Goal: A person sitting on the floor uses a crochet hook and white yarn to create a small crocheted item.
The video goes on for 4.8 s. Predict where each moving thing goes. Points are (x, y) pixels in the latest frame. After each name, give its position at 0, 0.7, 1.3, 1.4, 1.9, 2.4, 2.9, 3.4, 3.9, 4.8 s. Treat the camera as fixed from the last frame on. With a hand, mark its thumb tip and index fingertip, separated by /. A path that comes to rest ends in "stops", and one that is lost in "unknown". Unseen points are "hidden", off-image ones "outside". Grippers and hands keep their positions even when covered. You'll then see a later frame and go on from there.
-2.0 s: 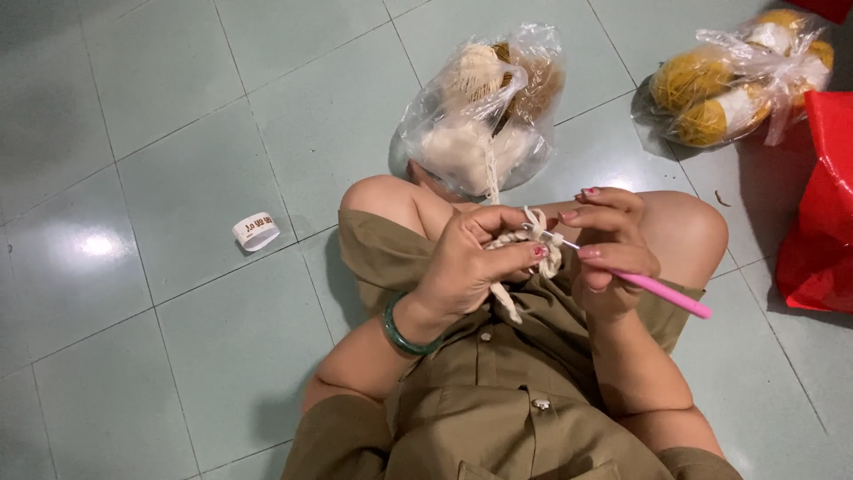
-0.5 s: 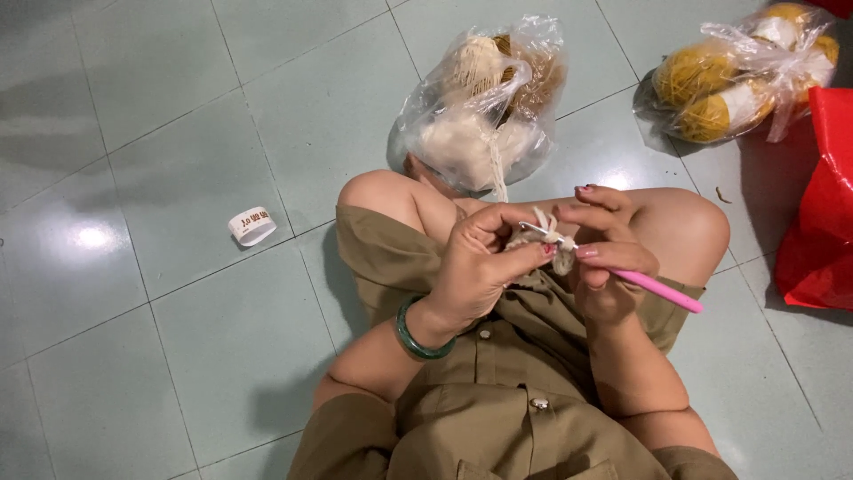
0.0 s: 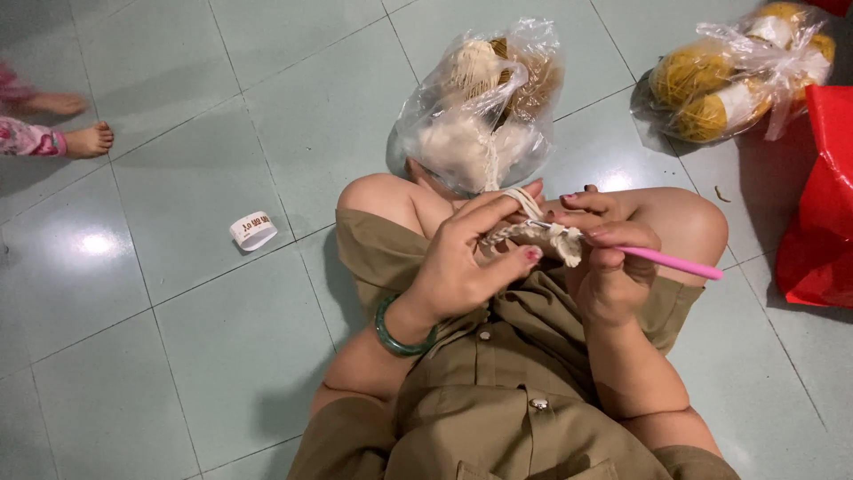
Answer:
pink crochet hook: (629, 251) (625, 281) (622, 254) (624, 261) (629, 259) (633, 258) (637, 258) (640, 247) (614, 222) (609, 222)
white yarn crochet piece: (544, 239) (568, 232) (548, 237) (548, 237) (545, 243) (531, 245) (524, 242) (516, 250) (525, 233) (540, 244)
left hand: (546, 253)/(544, 190) (557, 241)/(561, 219) (567, 241)/(551, 190) (567, 241)/(549, 189) (558, 245)/(538, 190) (545, 242)/(535, 193) (542, 249)/(542, 196) (522, 264)/(541, 223) (535, 244)/(532, 222) (554, 265)/(557, 222)
right hand: (614, 263)/(590, 239) (597, 278)/(598, 254) (605, 260)/(585, 243) (609, 268)/(591, 248) (628, 275)/(605, 251) (629, 274)/(604, 254) (627, 270)/(602, 254) (635, 263)/(604, 252) (610, 227)/(587, 222) (595, 235)/(573, 216)

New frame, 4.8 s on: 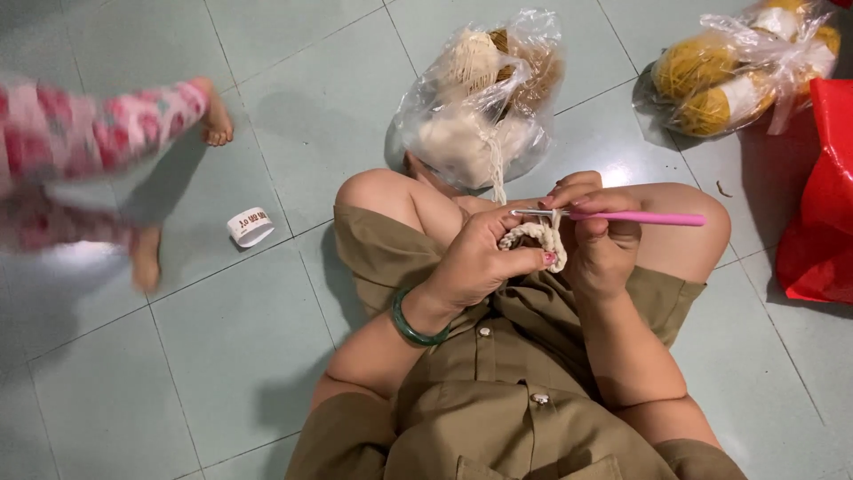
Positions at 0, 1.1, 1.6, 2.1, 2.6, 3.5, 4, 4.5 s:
pink crochet hook: (609, 216) (569, 190) (584, 190) (603, 188) (623, 197) (572, 181) (580, 185) (600, 189)
white yarn crochet piece: (540, 239) (524, 218) (512, 223) (522, 229) (522, 231) (543, 210) (540, 216) (525, 230)
left hand: (554, 260)/(556, 216) (495, 221)/(507, 209) (502, 225)/(509, 203) (504, 220)/(513, 200) (501, 220)/(518, 205) (533, 206)/(535, 198) (523, 219)/(532, 201) (509, 224)/(529, 208)
right hand: (595, 229)/(573, 210) (588, 178)/(560, 179) (597, 185)/(571, 186) (602, 187)/(578, 187) (604, 202)/(582, 200) (586, 173)/(559, 179) (595, 174)/(568, 180) (609, 191)/(584, 190)

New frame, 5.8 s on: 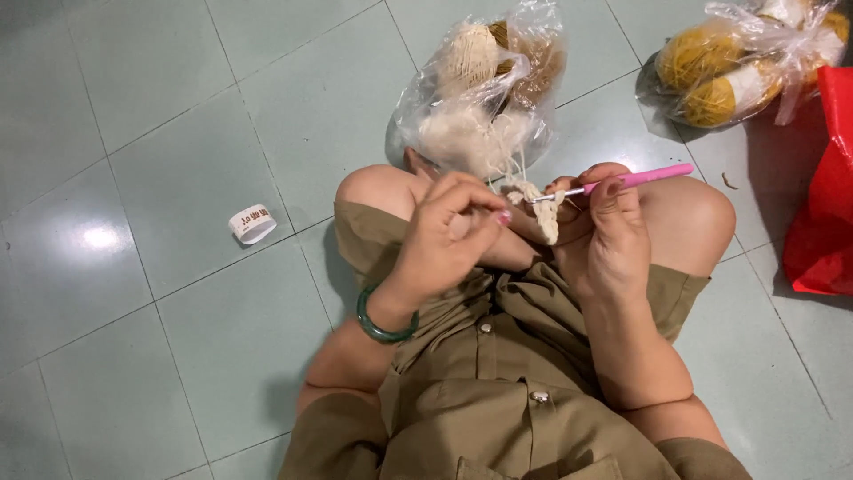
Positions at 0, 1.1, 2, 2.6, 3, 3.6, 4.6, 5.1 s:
pink crochet hook: (612, 183) (600, 194) (585, 204) (587, 200) (572, 194) (563, 187) (553, 188) (555, 187)
white yarn crochet piece: (541, 213) (534, 214) (524, 232) (506, 231) (511, 235) (524, 231) (533, 219) (535, 218)
left hand: (504, 220)/(509, 208) (506, 223)/(514, 200) (501, 233)/(503, 220) (487, 226)/(491, 201) (494, 222)/(501, 199) (501, 215)/(517, 214) (512, 196)/(518, 200) (510, 195)/(510, 174)
right hand: (621, 182)/(594, 179) (609, 193)/(581, 185) (603, 203)/(573, 199) (595, 200)/(568, 198) (582, 189)/(557, 189) (571, 185)/(547, 189) (567, 179)/(539, 188) (566, 179)/(541, 188)

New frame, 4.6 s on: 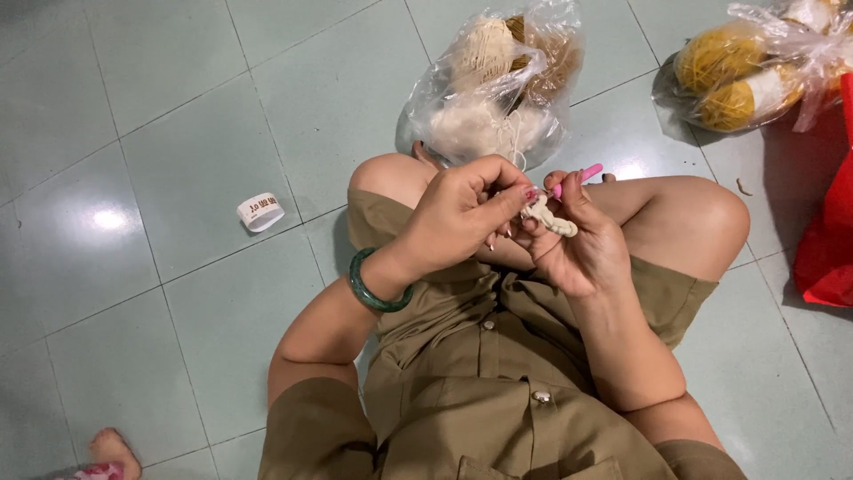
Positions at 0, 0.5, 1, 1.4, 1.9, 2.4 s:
pink crochet hook: (566, 185) (568, 185) (566, 185) (557, 184) (580, 178) (622, 211)
left hand: (525, 191)/(531, 195) (523, 190)/(525, 169) (536, 193)/(532, 166) (522, 178)/(526, 165) (509, 186)/(515, 174) (506, 228)/(507, 217)
right hand: (581, 177)/(552, 185) (580, 177)/(553, 185) (580, 178)/(552, 186) (571, 167)/(542, 179) (600, 168)/(565, 170) (623, 217)/(599, 198)

